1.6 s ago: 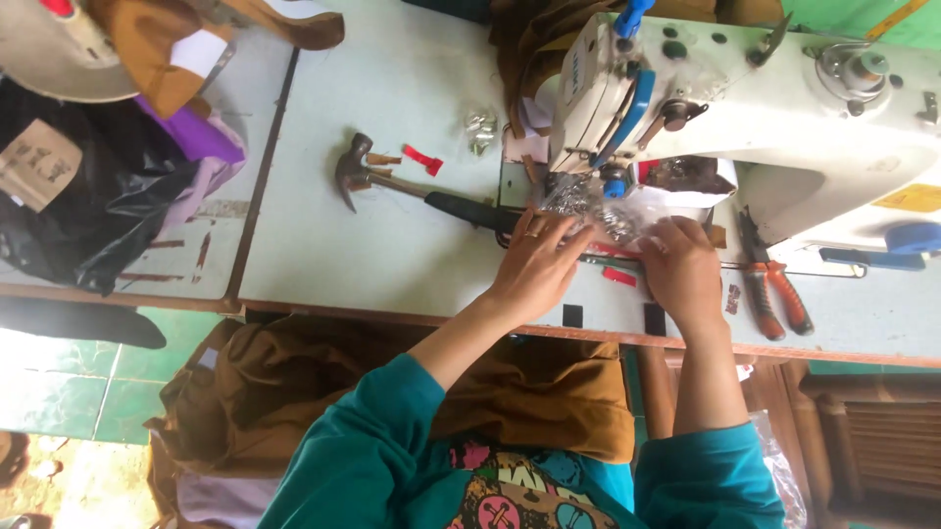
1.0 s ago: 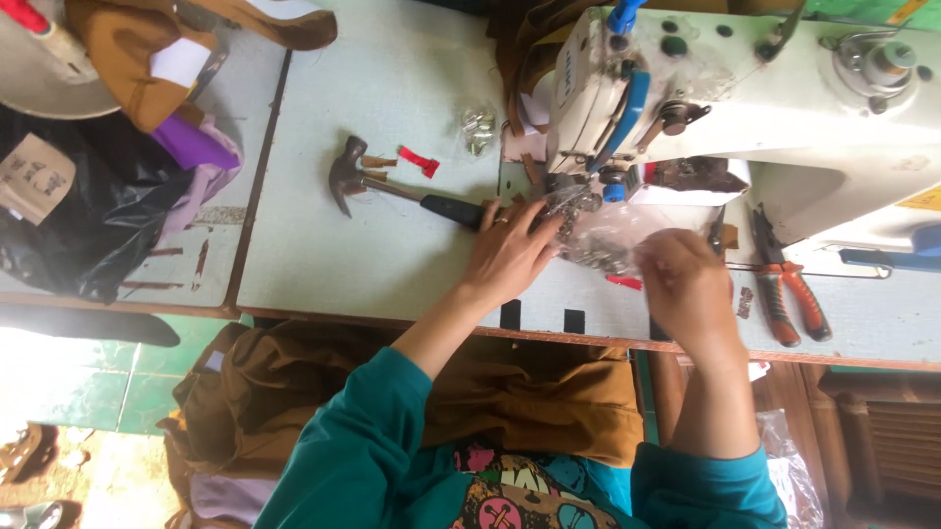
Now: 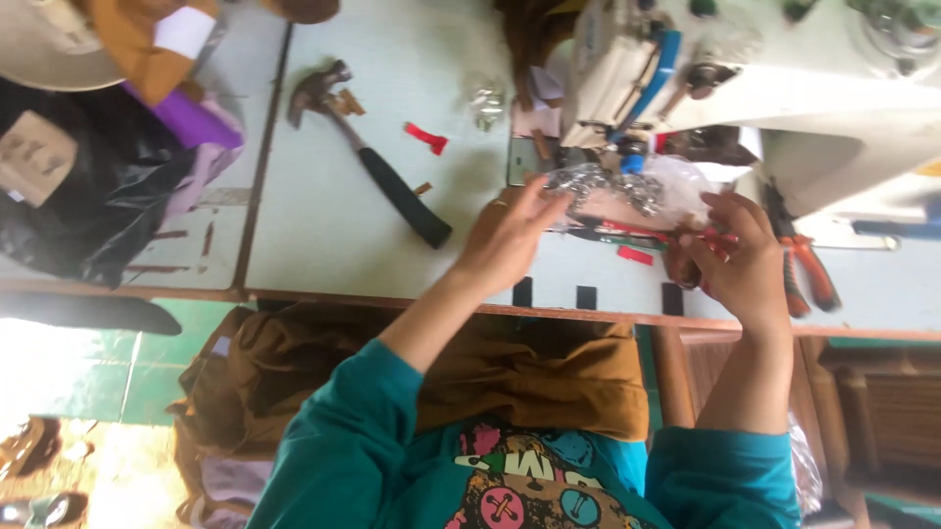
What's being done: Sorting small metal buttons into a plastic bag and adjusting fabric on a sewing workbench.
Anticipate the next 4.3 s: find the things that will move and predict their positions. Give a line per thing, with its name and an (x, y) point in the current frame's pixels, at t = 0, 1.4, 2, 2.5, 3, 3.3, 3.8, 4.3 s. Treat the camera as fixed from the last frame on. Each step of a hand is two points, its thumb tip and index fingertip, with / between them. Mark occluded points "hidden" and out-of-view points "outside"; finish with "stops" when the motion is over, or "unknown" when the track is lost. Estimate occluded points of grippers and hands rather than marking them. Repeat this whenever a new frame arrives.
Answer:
small clear packet of silver fasteners: (578, 182) (464, 152) stops
clear plastic button bag: (662, 191) (662, 191) (646, 186) (560, 228) (543, 224) (532, 224) (530, 224) (448, 205)
red-handled scissors and green snips: (647, 238) (740, 226) (745, 238) stops
pile of small metal buttons: (643, 194) (643, 194) (637, 190) (548, 233) (534, 230) (521, 229) (527, 232) (446, 209)
left hand: (559, 205)/(551, 178) (460, 180)/(460, 181) (567, 232)/(574, 225) (514, 195)/(564, 204) (500, 196)/(534, 190) (489, 198)/(526, 192) (486, 197)/(502, 186) (410, 195)/(411, 167)
right hand: (690, 239)/(703, 201) (732, 241)/(717, 237) (637, 206)/(668, 183) (579, 219)/(570, 234) (547, 229)/(534, 211) (535, 231)/(526, 211) (508, 236)/(518, 207) (463, 215)/(453, 213)

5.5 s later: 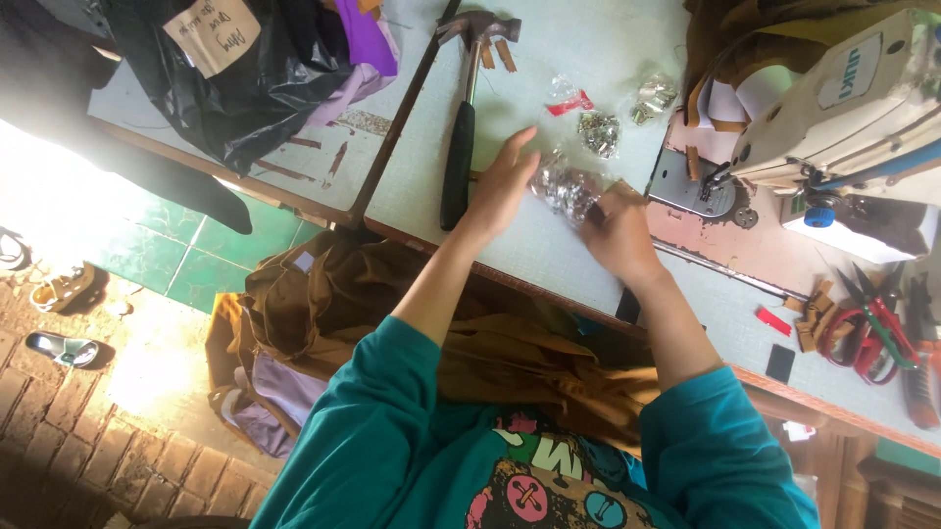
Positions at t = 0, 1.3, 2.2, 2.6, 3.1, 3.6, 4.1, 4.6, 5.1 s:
clear plastic button bag: (568, 187) (568, 175) (575, 182) (566, 160) (580, 159) (562, 152) (543, 157) (631, 168) (703, 242)
pile of small metal buttons: (566, 190) (569, 183) (586, 191) (564, 171) (580, 182) (572, 178) (573, 196) (593, 202) (582, 178)
left hand: (539, 152)/(536, 127) (535, 175)/(524, 134) (573, 177)/(557, 119) (530, 164)/(528, 111) (555, 156)/(555, 137) (527, 141)/(529, 133) (504, 149)/(503, 147) (593, 136)/(593, 132) (601, 223)/(630, 205)
right hand: (571, 209)/(569, 205) (590, 197)/(583, 182) (590, 210)/(602, 178) (559, 189)/(558, 171) (563, 184)/(564, 161) (562, 186)/(568, 179) (577, 182)/(576, 177) (651, 178)/(663, 153) (739, 238)/(750, 258)

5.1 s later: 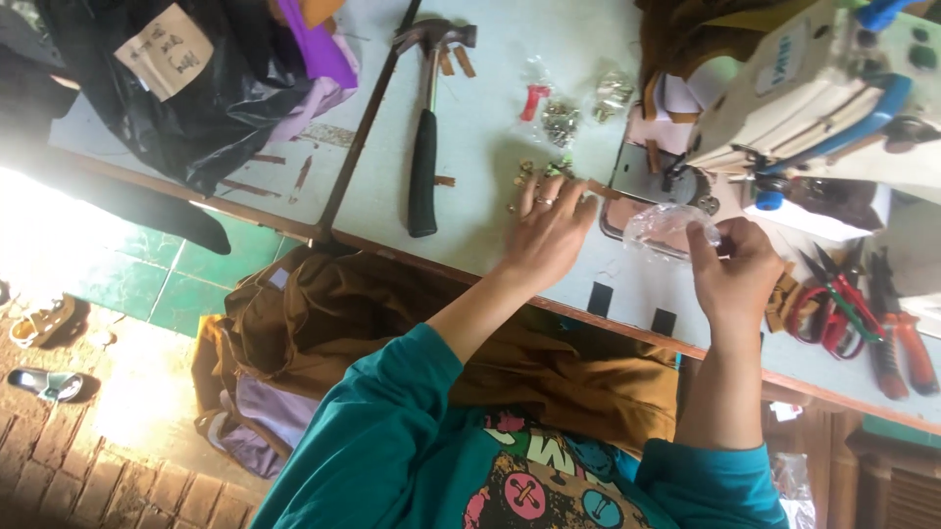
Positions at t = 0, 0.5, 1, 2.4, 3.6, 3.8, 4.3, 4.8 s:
clear plastic button bag: (666, 232) (648, 217) (539, 167) (509, 159) (535, 180) (532, 183) (557, 160) (561, 157)
left hand: (566, 220)/(592, 201) (577, 204)/(603, 182) (531, 181)/(519, 134) (496, 188)/(476, 148) (523, 196)/(507, 166) (527, 197)/(511, 169) (521, 184)/(513, 154) (517, 190)/(515, 170)
right hand: (699, 226)/(711, 245) (687, 213)/(691, 218) (612, 188)/(605, 178) (541, 195)/(547, 199) (596, 179)/(592, 183) (593, 180)/(590, 170) (582, 166)/(591, 185) (587, 180)/(596, 181)

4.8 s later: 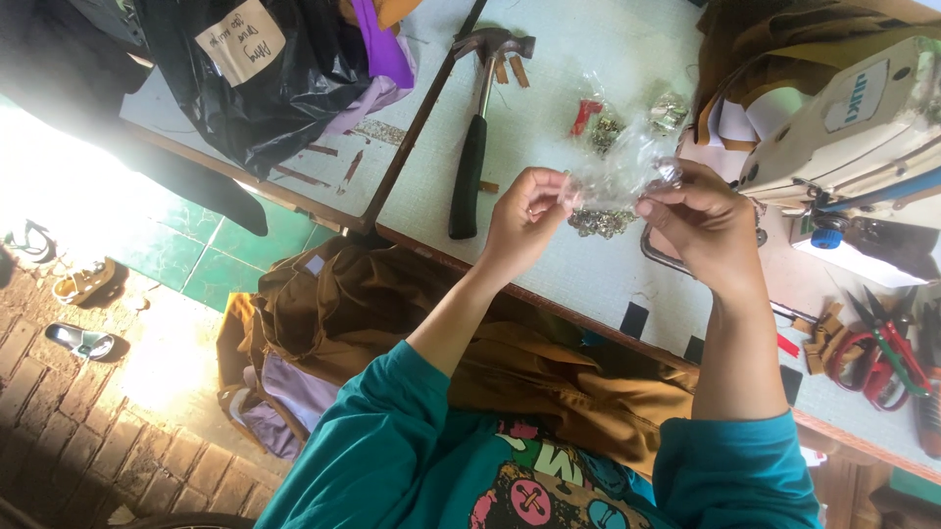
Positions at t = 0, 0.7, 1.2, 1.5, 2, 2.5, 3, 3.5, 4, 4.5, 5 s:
clear plastic button bag: (615, 175) (600, 193) (584, 189) (565, 180) (567, 184) (572, 193) (585, 196) (575, 193) stops
left hand: (566, 204)/(566, 183) (573, 200)/(581, 155) (579, 207)/(571, 159) (557, 200)/(547, 158) (561, 205)/(547, 163) (566, 210)/(558, 167) (581, 212)/(579, 164) (572, 206)/(561, 162) stops
right hand: (638, 201)/(647, 202) (636, 219)/(627, 214) (634, 188)/(626, 181) (646, 211)/(641, 211) (646, 217)/(637, 215) (642, 213)/(631, 209) (624, 184)/(614, 179) (630, 225)/(629, 217) (634, 206)/(629, 202) (636, 204)/(631, 203) (642, 200)/(639, 196)

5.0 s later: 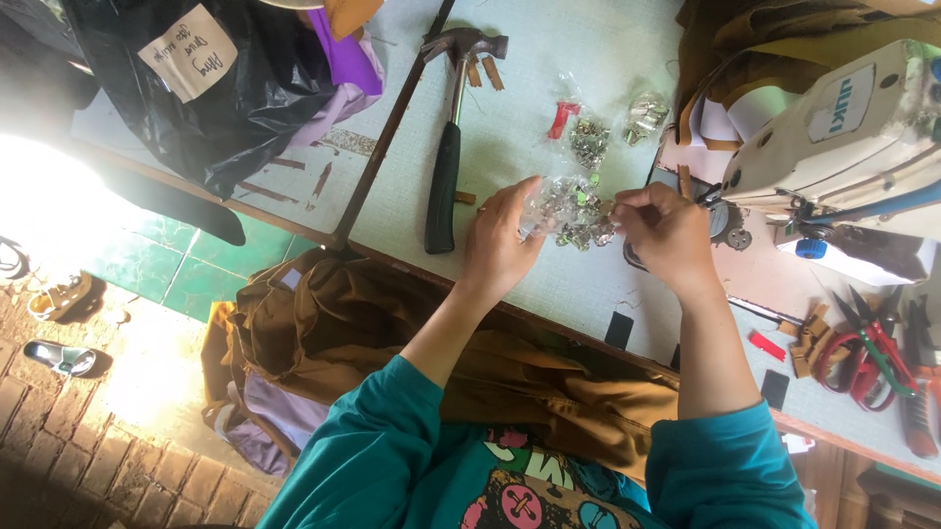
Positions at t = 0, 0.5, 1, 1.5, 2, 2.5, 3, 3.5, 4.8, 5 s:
right hand: (622, 210)/(620, 205) (636, 190)/(632, 188) (644, 161)/(634, 157) (613, 182)/(602, 180) (617, 185)/(610, 178) (598, 181)/(588, 180) (620, 164)/(606, 159) (621, 191)/(602, 179) (629, 204)/(620, 202) (635, 199)/(630, 196)

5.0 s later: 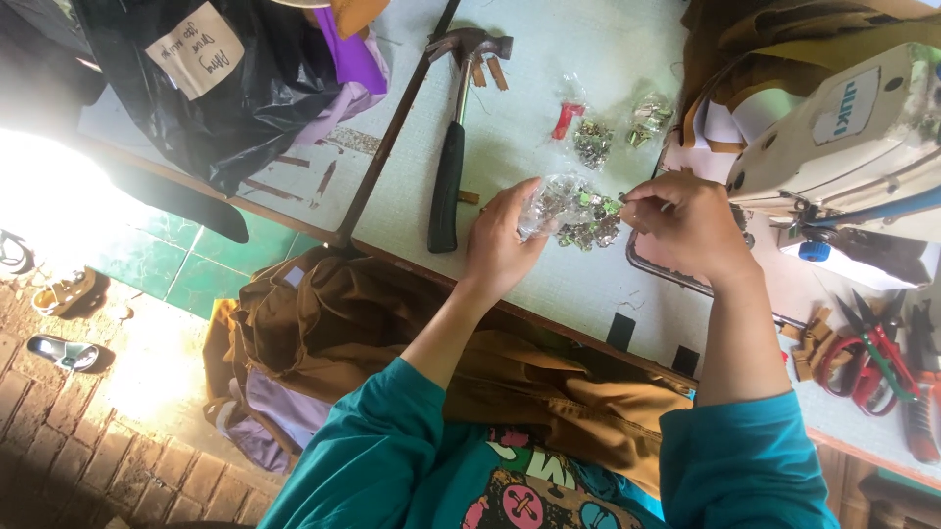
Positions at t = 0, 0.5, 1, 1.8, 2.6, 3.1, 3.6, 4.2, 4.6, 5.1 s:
clear plastic button bag: (554, 204) (550, 206) (558, 207) (556, 208) (557, 207) (560, 203) (664, 222) (711, 229) (698, 230) (691, 223)
left hand: (553, 223)/(538, 180) (556, 224)/(541, 178) (562, 226)/(545, 182) (562, 224)/(546, 181) (560, 222)/(543, 179) (568, 229)/(546, 178) (640, 255)/(640, 183) (675, 242)/(679, 247) (650, 221)/(676, 183) (599, 233)/(601, 229)
right hand: (639, 199)/(634, 196) (580, 195)/(567, 195) (621, 200)/(610, 195) (597, 190)/(582, 190) (616, 188)/(609, 182) (615, 213)/(614, 184) (682, 256)/(689, 252) (734, 240)/(733, 244) (734, 247)/(730, 240) (706, 269)/(705, 270)

